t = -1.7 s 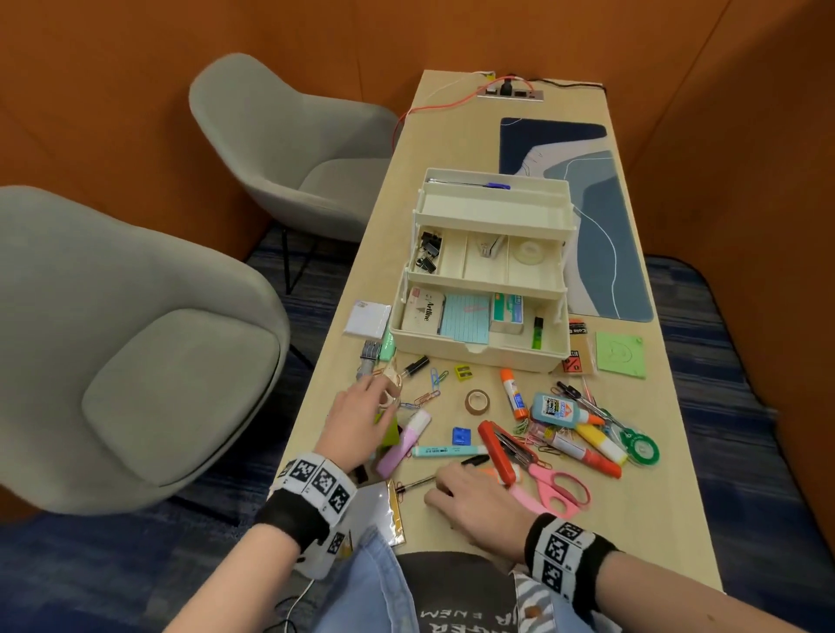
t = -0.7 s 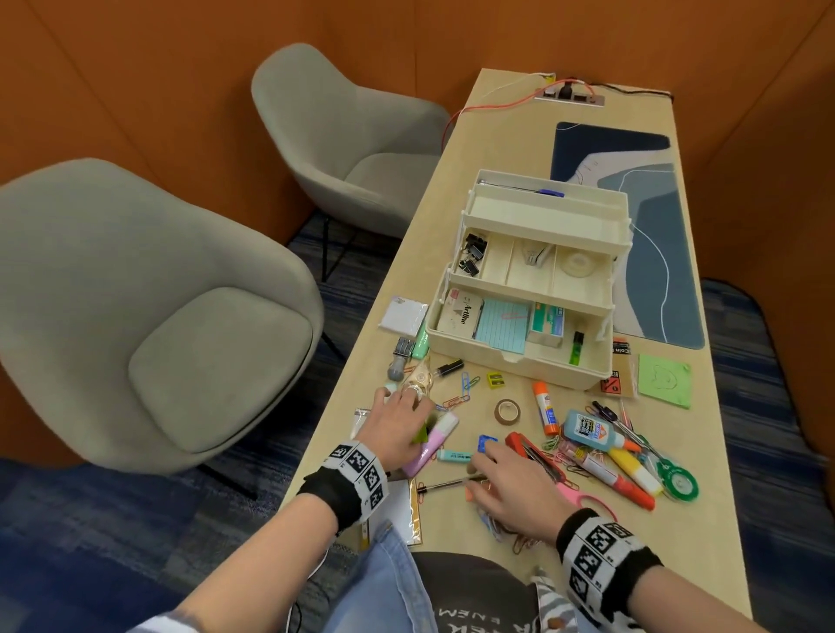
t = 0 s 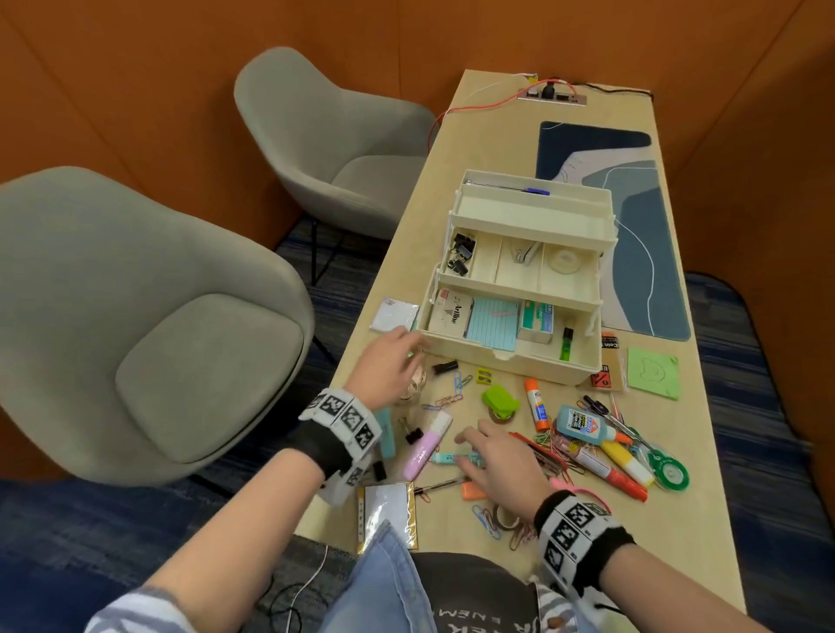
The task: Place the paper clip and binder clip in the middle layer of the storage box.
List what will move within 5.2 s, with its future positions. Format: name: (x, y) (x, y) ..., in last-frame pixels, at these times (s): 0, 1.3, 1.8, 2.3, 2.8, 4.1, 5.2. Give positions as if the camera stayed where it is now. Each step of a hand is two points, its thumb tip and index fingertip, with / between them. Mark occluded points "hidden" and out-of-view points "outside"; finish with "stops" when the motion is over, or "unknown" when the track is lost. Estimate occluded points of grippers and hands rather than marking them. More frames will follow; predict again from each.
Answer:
purple highlighter: (427, 445) (427, 445) (427, 445) (427, 445) (427, 445) (427, 445) (440, 404)
black binder clip: (412, 435) (529, 422) (534, 442) (520, 320) (461, 254) hidden hidden
black binder clip: (378, 470) hidden (458, 314) (461, 266) hidden hidden hidden
left hand: (426, 355)/(432, 345) (424, 465)/(427, 444) (468, 319)/(471, 301) (462, 263)/(466, 253) (414, 346)/(422, 329) (436, 448)/(435, 423) (411, 386)/(412, 369)
right hand: (454, 453)/(453, 436) (532, 409)/(521, 414) (521, 422)/(509, 417) (512, 303)/(503, 300) (473, 251)/(468, 248) (480, 413)/(452, 377) (456, 394)/(438, 357)

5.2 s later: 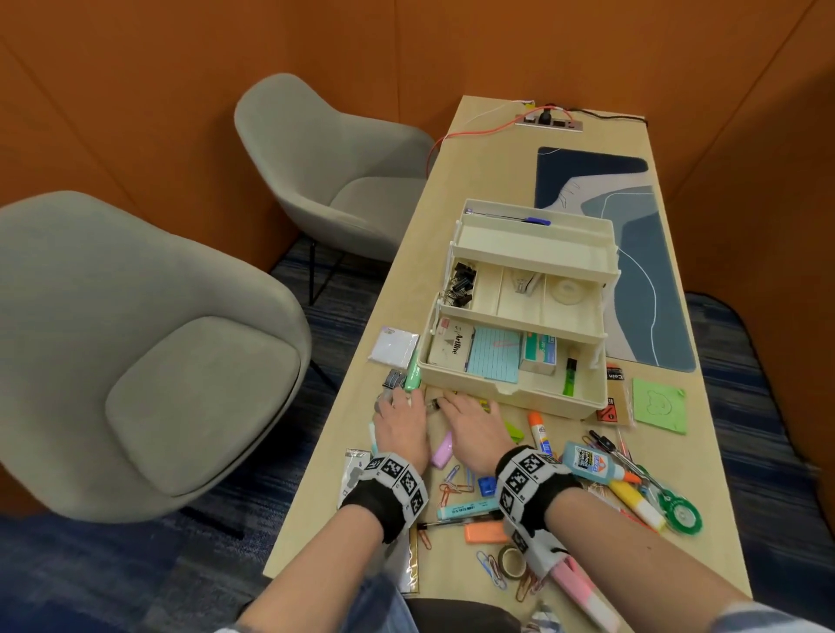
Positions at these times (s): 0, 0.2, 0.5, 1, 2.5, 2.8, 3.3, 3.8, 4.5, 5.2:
light blue highlighter: (388, 465) (388, 465) (388, 465) (388, 465) (388, 465) (388, 465) (378, 439) (378, 425) (396, 435) (396, 435)
purple highlighter: (444, 449) (448, 445) (469, 411) (452, 421) stops
blue paper clips: hidden hidden hidden hidden hidden (469, 478) (469, 478) (469, 478) (485, 466) (500, 455)
clear correction tape: hidden hidden (361, 385) (389, 402) (407, 410) stops
left hand: (412, 421)/(412, 402) (423, 428)/(415, 398) (376, 404)/(354, 377) (398, 419)/(381, 392) (419, 466)/(429, 451) (440, 486)/(448, 467) (392, 479)/(402, 447) (414, 450)/(429, 419) (418, 500)/(423, 491) (422, 481)/(437, 464)
right hand: (458, 430)/(439, 390) (473, 436)/(451, 395) (431, 440)/(409, 406) (426, 445)/(412, 416) (482, 505)/(481, 483) (502, 477)/(479, 443) (480, 480)/(471, 453) (490, 471)/(476, 445) (472, 471)/(457, 467) (496, 448)/(493, 444)

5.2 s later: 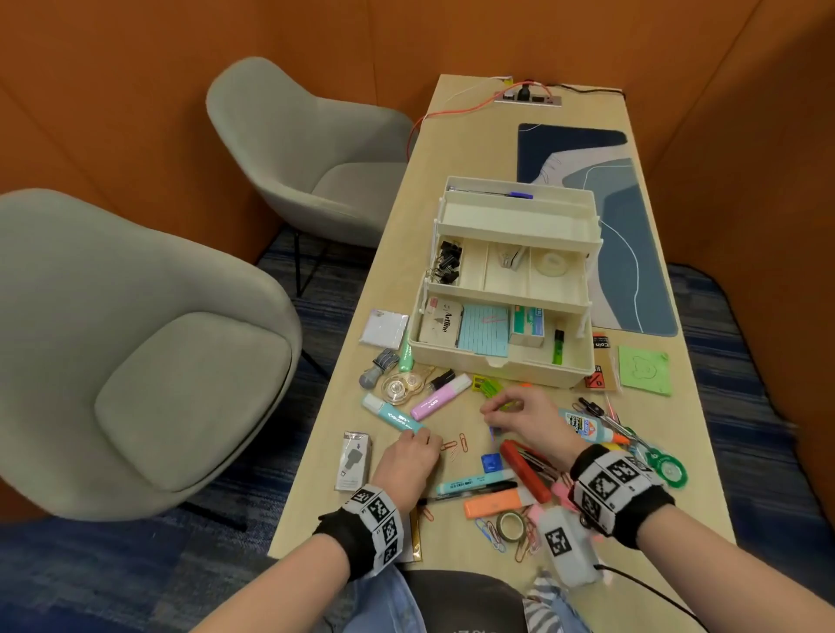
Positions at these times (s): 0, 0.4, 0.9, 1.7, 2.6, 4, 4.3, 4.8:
yellow highlighter: (624, 462) (624, 462) (624, 462) (624, 462) (624, 462) (619, 433) (630, 440) (630, 440)
red stapler: (526, 470) (526, 470) (526, 470) (525, 465) (482, 428) stops
blue glue bottle: (587, 427) (587, 427) (587, 427) (587, 427) (587, 427) (520, 409) (479, 420) (474, 416)
blue paper clips: (493, 424) (481, 274) (475, 268) stops
left hand: (419, 456)/(433, 439) (430, 452)/(440, 434) (462, 296)/(469, 290) (459, 443)/(467, 432) (482, 470)/(486, 457) (509, 417)/(514, 395) (468, 427)/(470, 403) (532, 436)/(543, 419)
right hand: (489, 418)/(485, 414) (476, 262)/(470, 257) (523, 305)/(503, 294) (525, 476)/(531, 472) (527, 433)/(525, 437) (601, 453)/(593, 438) (552, 450)/(573, 433) (567, 454)/(565, 446)

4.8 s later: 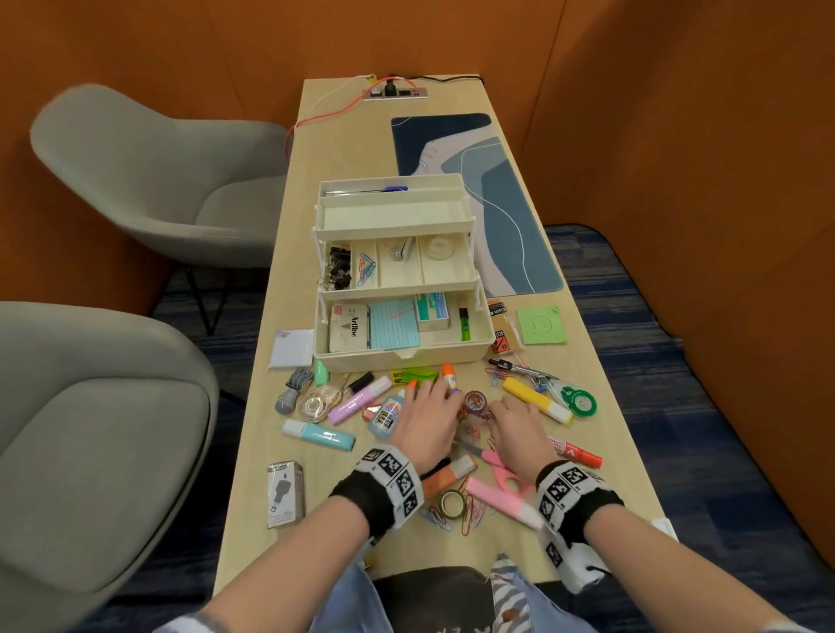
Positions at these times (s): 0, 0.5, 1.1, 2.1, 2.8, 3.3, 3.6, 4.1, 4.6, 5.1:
bunch of colored paper clips: (474, 428) (507, 422) (514, 424) (548, 374) (526, 366) (429, 257) (374, 232) (365, 266) stops
purple tape roll: (475, 402) (484, 407) hidden (455, 384) stops
left hand: (452, 415)/(459, 395) (477, 407)/(480, 386) (474, 383)/(489, 366) (492, 424)/(497, 408) (474, 419)/(487, 415) (382, 298)/(383, 285) (362, 260)/(360, 250) (345, 260)/(356, 252) (346, 266)/(360, 245) (363, 288)/(373, 282)
right hand: (488, 421)/(486, 415) (512, 411)/(510, 406) (524, 419)/(521, 416) (561, 363)/(559, 354) (540, 359)/(534, 354) (441, 242)/(436, 240) (386, 211)/(382, 210) (372, 254)/(369, 249) (396, 254)/(381, 248) (401, 287)/(388, 290)

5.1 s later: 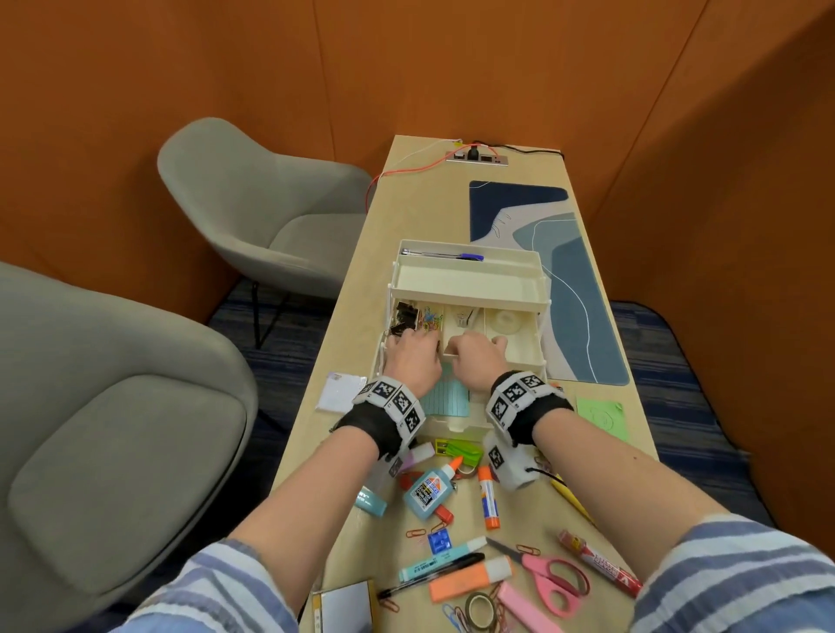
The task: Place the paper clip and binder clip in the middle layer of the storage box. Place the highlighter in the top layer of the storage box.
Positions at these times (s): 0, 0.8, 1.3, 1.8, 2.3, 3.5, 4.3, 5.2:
orange highlighter: (470, 578) (470, 578) (470, 578) (470, 578) (470, 578) (470, 578) (478, 573) (459, 399)
pink highlighter: (527, 611) (527, 611) (527, 611) (527, 611) (527, 611) (527, 611) (529, 593) (561, 422)
left hand: (426, 352)/(436, 346) (468, 482)/(478, 475) (527, 540)/(529, 521) (501, 512)/(511, 506) (463, 494)/(462, 497) (380, 416)/(384, 409) (459, 587)/(469, 540) (443, 404)/(442, 402)
right hand: (463, 357)/(448, 356) (513, 425)/(504, 429) (552, 618)/(548, 581) (550, 479)/(541, 462) (536, 484)/(515, 456) (440, 316)/(434, 312) outside/(542, 616) (561, 434)/(556, 409)

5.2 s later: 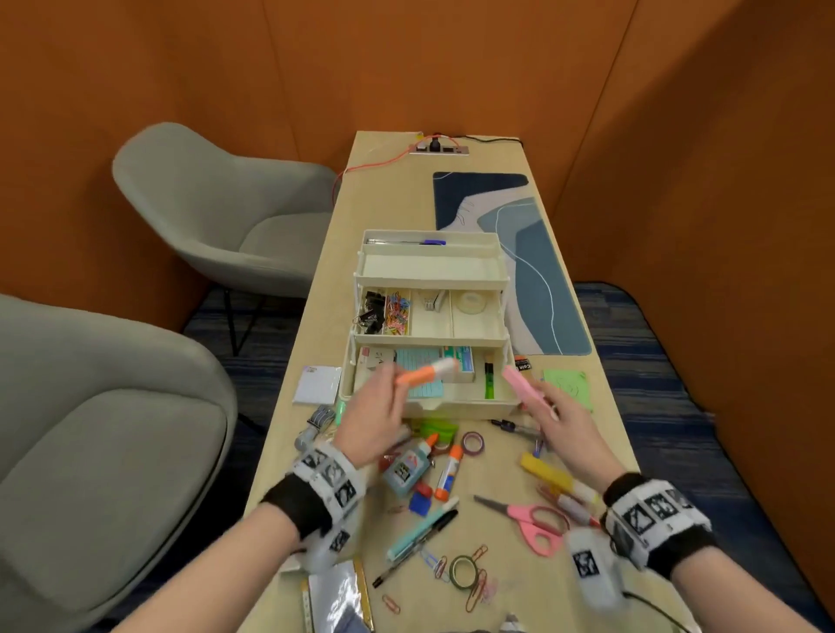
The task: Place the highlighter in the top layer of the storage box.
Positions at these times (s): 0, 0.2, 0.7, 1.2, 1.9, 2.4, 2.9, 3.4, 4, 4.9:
orange highlighter: (425, 373) (403, 261) (406, 268) (396, 274) stops
pink highlighter: (524, 389) (490, 287) (454, 272) stops
yellow highlighter: (557, 478) (557, 478) (557, 478) (557, 478) (542, 475) (549, 475) (488, 500) (475, 482) (467, 259) (458, 259)
light blue highlighter: (338, 478) (338, 478) (338, 478) (338, 478) (338, 478) (338, 478) (337, 482) (352, 489) (376, 306) (395, 240)
left hand: (412, 380)/(411, 380) (387, 269)/(388, 268) (389, 265)/(390, 269) (401, 277)/(407, 262) (441, 470)/(450, 456) (365, 441)/(374, 430) (330, 496)/(341, 488) (334, 478)/(352, 452) (378, 313)/(376, 300) (400, 247)/(391, 209)
right hand: (523, 398)/(519, 377) (504, 297)/(496, 281) (479, 261)/(464, 264) (493, 284)/(472, 259) (553, 494)/(545, 466) (544, 488)/(542, 471) (483, 514)/(491, 514) (478, 500)/(473, 489) (476, 268)/(468, 246) (463, 350)/(445, 335)

